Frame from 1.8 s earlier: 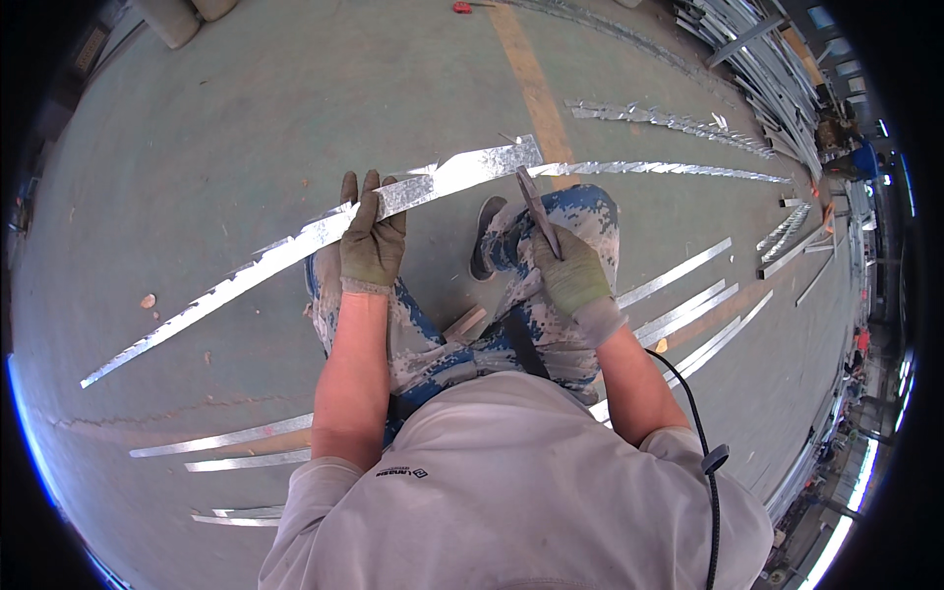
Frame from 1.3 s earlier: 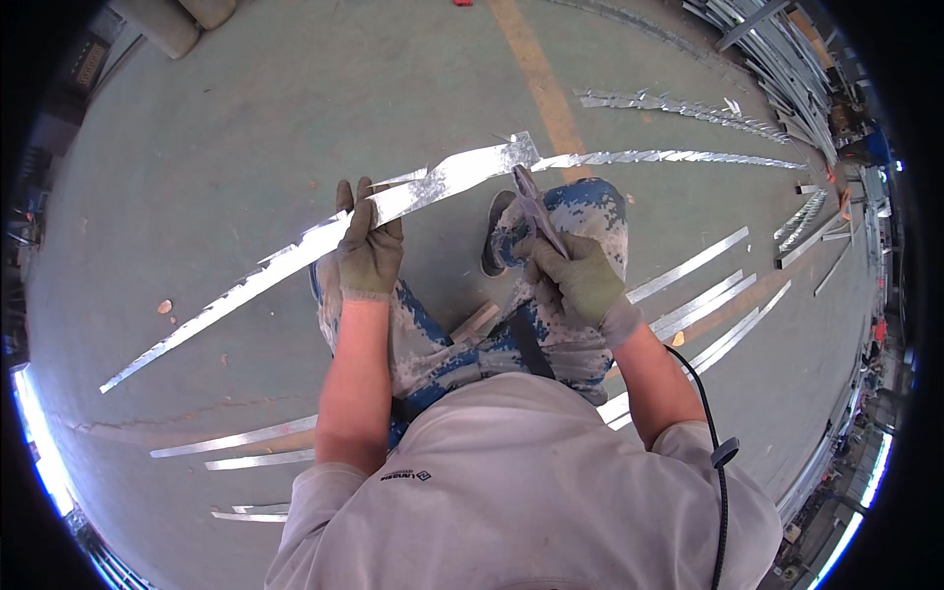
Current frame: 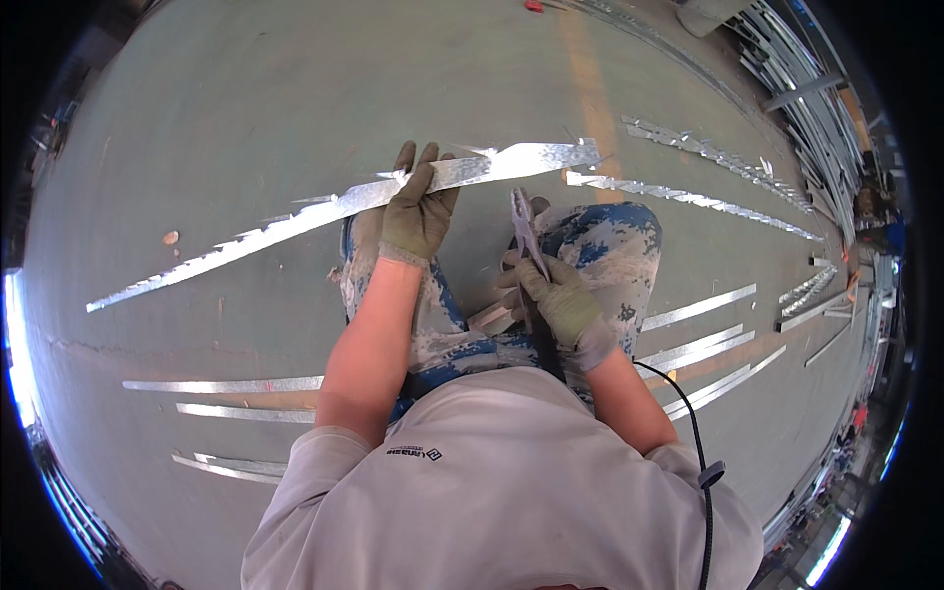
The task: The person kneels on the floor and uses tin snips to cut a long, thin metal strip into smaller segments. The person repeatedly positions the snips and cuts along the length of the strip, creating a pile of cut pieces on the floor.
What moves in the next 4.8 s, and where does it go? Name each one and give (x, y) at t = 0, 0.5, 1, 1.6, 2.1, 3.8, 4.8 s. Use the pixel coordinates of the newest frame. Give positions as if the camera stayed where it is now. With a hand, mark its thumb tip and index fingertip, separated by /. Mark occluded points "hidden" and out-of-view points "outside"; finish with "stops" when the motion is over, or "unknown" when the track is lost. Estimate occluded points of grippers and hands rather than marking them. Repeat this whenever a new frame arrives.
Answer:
metal pliers (snips): (528, 239) (527, 230) (534, 228) (533, 227) (532, 227) (522, 230) (511, 226)
right hand: (520, 261)/(508, 264) (516, 251)/(510, 259) (524, 252)/(525, 250) (523, 249)/(526, 248) (522, 251)/(519, 271) (515, 254)/(521, 245) (495, 250)/(497, 271)

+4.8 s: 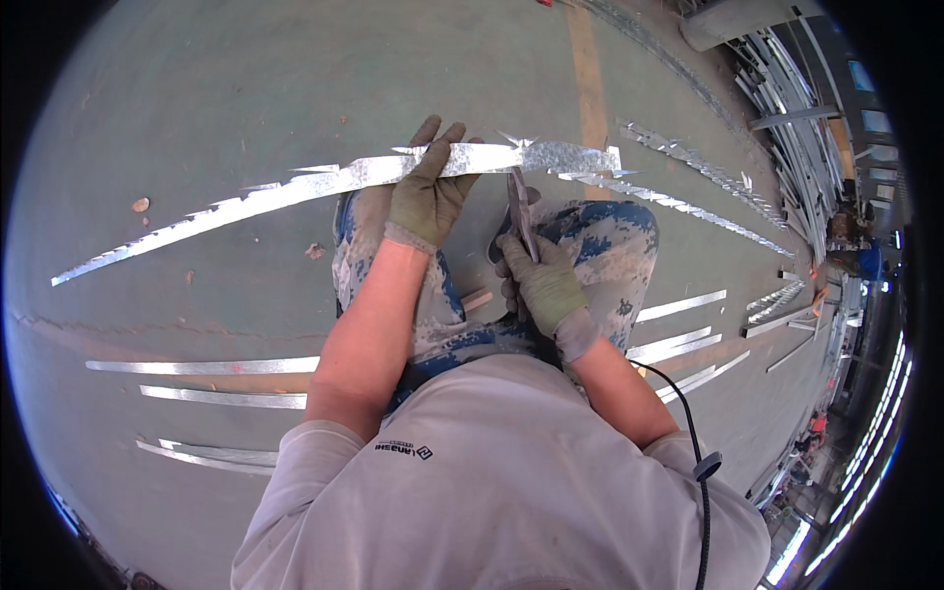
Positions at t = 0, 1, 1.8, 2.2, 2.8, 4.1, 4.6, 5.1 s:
long barbed metal strip: (354, 177) (356, 171) (349, 175) (356, 174) (383, 161) (394, 162) (396, 161) (402, 161)
metal pliers (snips): (522, 217) (529, 211) (528, 216) (526, 207) (655, 204) (573, 215) stops
right hand: (505, 240)/(502, 261) (543, 228)/(499, 230) (542, 228)/(506, 250) (531, 225)/(491, 238) (656, 228)/(618, 228) (562, 238)/(559, 237) (561, 237)/(564, 233) (559, 236)/(550, 254)

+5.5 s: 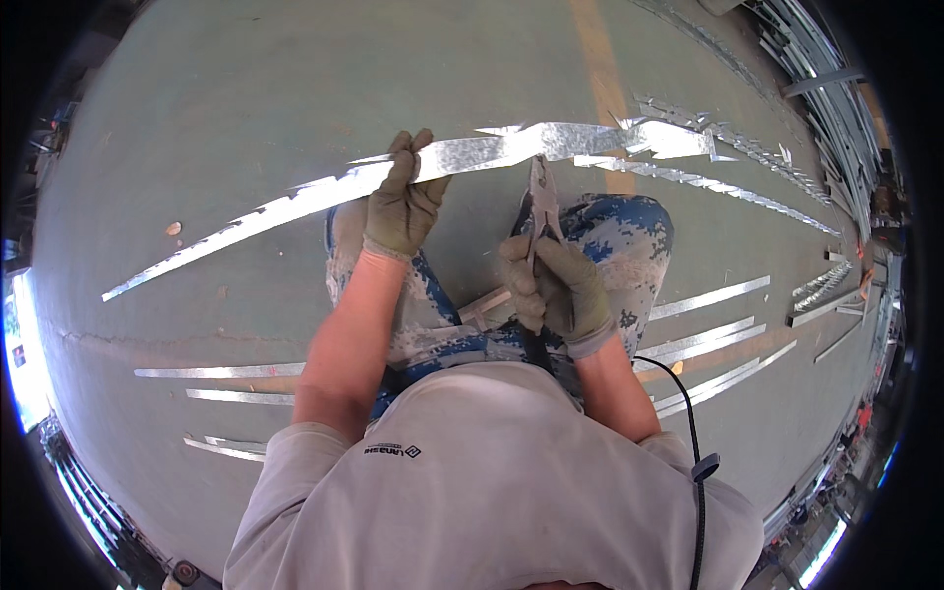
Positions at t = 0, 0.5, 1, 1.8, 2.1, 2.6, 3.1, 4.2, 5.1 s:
long barbed metal strip: (366, 178) (363, 177) (365, 179) (368, 177) (364, 178) (356, 177) (348, 187) (364, 178) (362, 180)
metal pliers (snips): (544, 212) (542, 221) (542, 211) (530, 211) (518, 209) (512, 204) (530, 206) (542, 226) (523, 208)
left hand: (397, 156)/(402, 136) (413, 147)/(422, 131) (419, 148)/(427, 131) (410, 154)/(416, 133) (397, 158)/(403, 139) (396, 151)/(403, 131) (393, 152)/(408, 129) (409, 142)/(439, 128) (414, 142)/(444, 128)
right hand: (548, 238)/(507, 248) (528, 241)/(527, 246) (530, 234)/(539, 234) (517, 242)/(512, 259) (521, 244)/(485, 251) (530, 241)/(482, 239) (546, 230)/(501, 227) (536, 258)/(521, 250) (508, 232)/(512, 247)

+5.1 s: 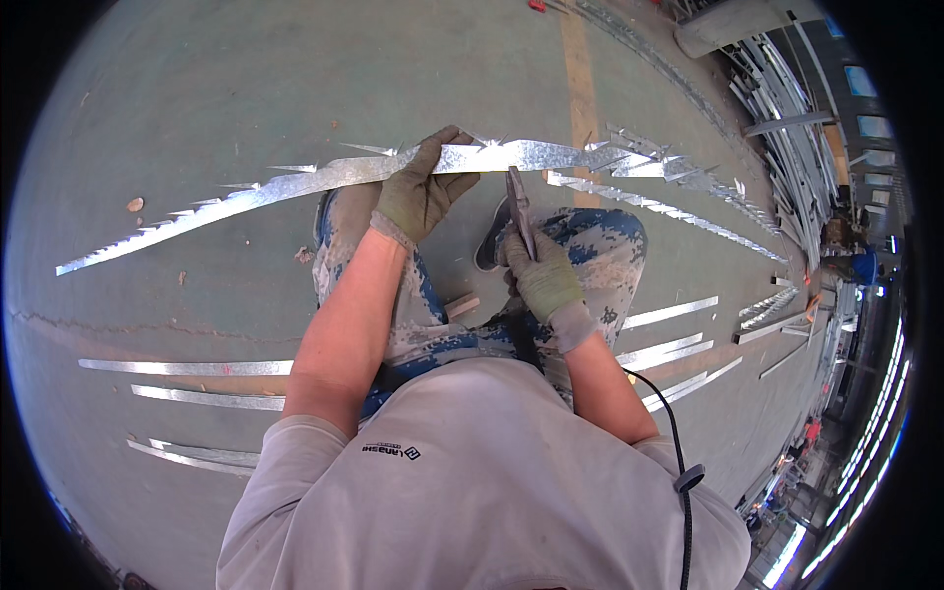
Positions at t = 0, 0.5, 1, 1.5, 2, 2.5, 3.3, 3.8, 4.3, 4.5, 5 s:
metal pliers (snips): (521, 215) (517, 220) (519, 215) (516, 216) (517, 214) (504, 222) (501, 213) (493, 220) (500, 217) (502, 215) (499, 226)
left hand: (426, 140)/(454, 132) (426, 145)/(452, 136) (427, 138)/(455, 129) (429, 139)/(455, 130) (425, 139)/(453, 131) (402, 135)/(433, 124) (416, 139)/(440, 126) (419, 142)/(442, 131) (405, 144)/(427, 131) (395, 146)/(416, 132) (419, 138)/(437, 129)
right hand: (506, 236)/(505, 252) (504, 243)/(491, 260) (514, 237)/(484, 241) (513, 231)/(483, 240) (527, 227)/(486, 236) (493, 244)/(485, 262) (484, 236)/(484, 250) (473, 241)/(469, 252) (501, 243)/(469, 250) (510, 247)/(470, 254) (495, 251)/(461, 249)

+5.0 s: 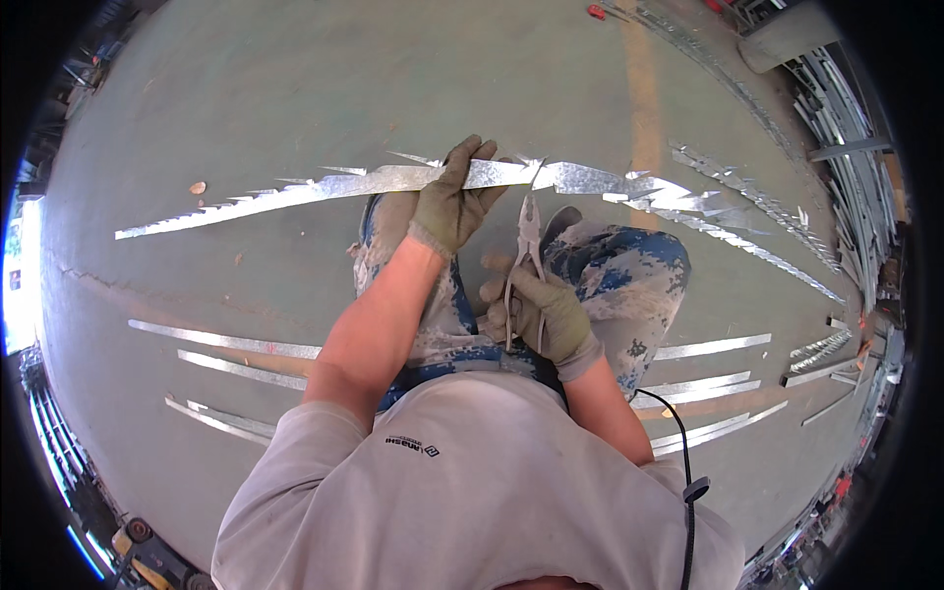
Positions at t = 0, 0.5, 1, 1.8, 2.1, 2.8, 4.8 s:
long barbed metal strip: (404, 178) (399, 180) (393, 192) (469, 153) (470, 123) (473, 131) (516, 116)
metal pliers (snips): (528, 243) (520, 203) (526, 170) (615, 200) (598, 231) (572, 224) (536, 233)
left hand: (457, 150)/(477, 140) (451, 151)/(474, 139) (464, 167)/(487, 148) (431, 131)/(452, 130) (416, 111)/(437, 104) (445, 111)/(461, 112) (456, 102)/(474, 96)
right hand: (520, 268)/(490, 262) (500, 230)/(488, 210) (500, 188)/(486, 176) (600, 229)/(569, 213) (587, 248)/(569, 235) (561, 241)/(553, 247) (521, 251)/(518, 255)

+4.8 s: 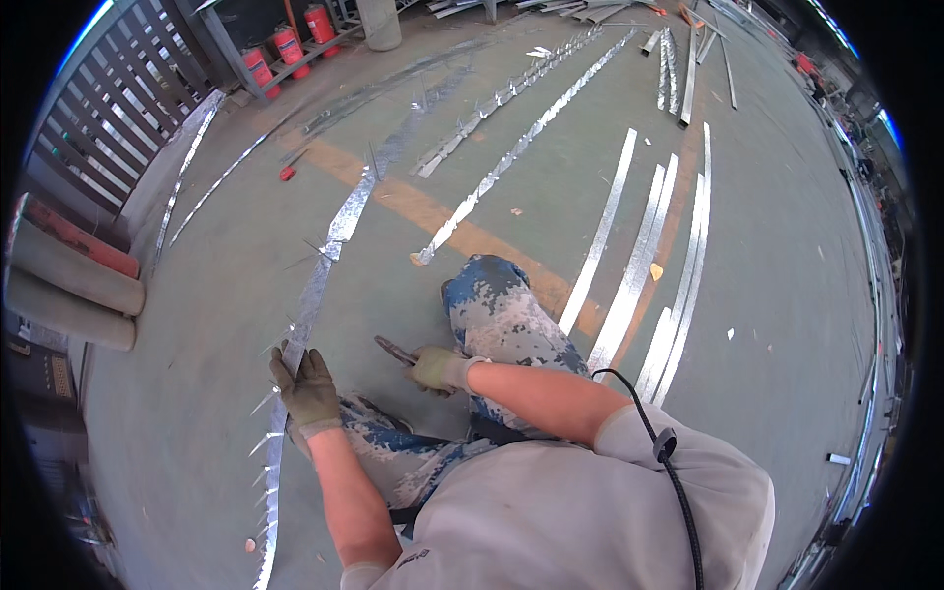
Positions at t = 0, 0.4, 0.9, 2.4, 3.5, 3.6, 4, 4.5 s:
long barbed metal strip: (302, 327) (302, 326) (296, 333) (299, 344) (297, 406) stops
left hand: (272, 364)/(276, 348) (273, 365)/(275, 347) (271, 367)/(273, 348) (283, 375)/(278, 356) (300, 369)/(294, 356) stops
right hand: (407, 374)/(413, 376) (405, 370)/(407, 374) (405, 374)/(405, 377) (403, 372)/(411, 379) (407, 367)/(408, 356) (407, 366)/(407, 350) (404, 362)/(406, 336) (405, 360)/(406, 333)

